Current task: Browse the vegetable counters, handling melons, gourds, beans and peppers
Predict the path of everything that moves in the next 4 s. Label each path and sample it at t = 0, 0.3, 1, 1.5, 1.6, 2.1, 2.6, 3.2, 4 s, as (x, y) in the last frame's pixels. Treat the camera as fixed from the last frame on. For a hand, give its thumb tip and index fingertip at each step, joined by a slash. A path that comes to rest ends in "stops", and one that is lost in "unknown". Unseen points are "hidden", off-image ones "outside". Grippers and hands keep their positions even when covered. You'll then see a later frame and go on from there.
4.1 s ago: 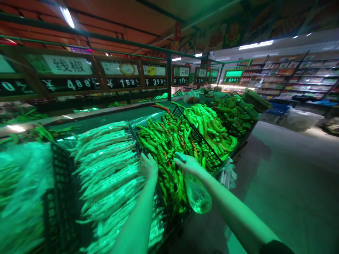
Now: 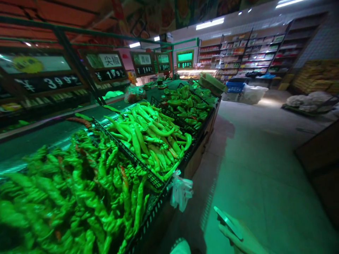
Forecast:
smartphone: (228, 223) (206, 198) (175, 171) (185, 145) (173, 155) (182, 136) (154, 135) (131, 133) (114, 128)
clear plastic bag of produce: hidden (221, 222) (197, 181) (202, 157) (195, 164) (196, 152) (173, 152) (156, 150) (147, 142)
right hand: (219, 225)/(213, 212) (199, 204)/(194, 196) (172, 177)/(172, 174) (181, 149)/(181, 148) (171, 161)/(170, 158) (177, 138)/(177, 137) (148, 139)/(149, 139) (123, 140)/(128, 140) (105, 135)/(117, 135)

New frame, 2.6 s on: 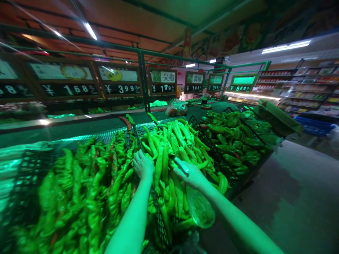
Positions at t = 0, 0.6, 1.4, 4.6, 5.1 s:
smartphone: (182, 167) (159, 156) (145, 144) (267, 169) (292, 151)
clear plastic bag of produce: (200, 206) (178, 193) (171, 175) (290, 183) (299, 171)
right hand: (174, 170)/(175, 167) (148, 162)/(153, 162) (134, 151)/(145, 151) (266, 172)/(263, 171) (284, 148)/(280, 148)

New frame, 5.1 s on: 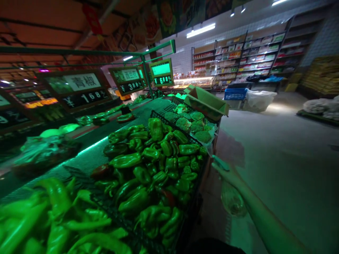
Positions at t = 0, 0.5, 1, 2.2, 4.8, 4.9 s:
smartphone: (220, 163) (165, 225) (202, 148) (128, 185) (223, 125) (218, 131)
clear plastic bag of produce: (233, 198) (206, 226) (221, 176) (166, 193) (236, 138) (235, 139)
right hand: (212, 164)/(211, 158) (166, 246)/(167, 226) (194, 153)/(195, 152) (123, 199)/(131, 188) (219, 126)/(218, 127) (217, 132)/(216, 133)

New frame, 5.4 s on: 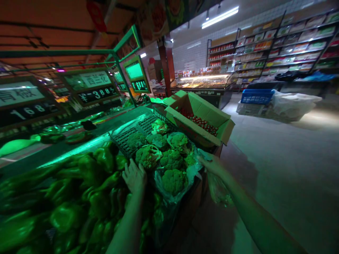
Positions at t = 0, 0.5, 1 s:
smartphone: (205, 155) (175, 153) (135, 165)
clear plastic bag of produce: (219, 189) (196, 184) (169, 186)
right hand: (196, 158)/(195, 156) (168, 158)/(171, 161) (128, 176)/(138, 169)

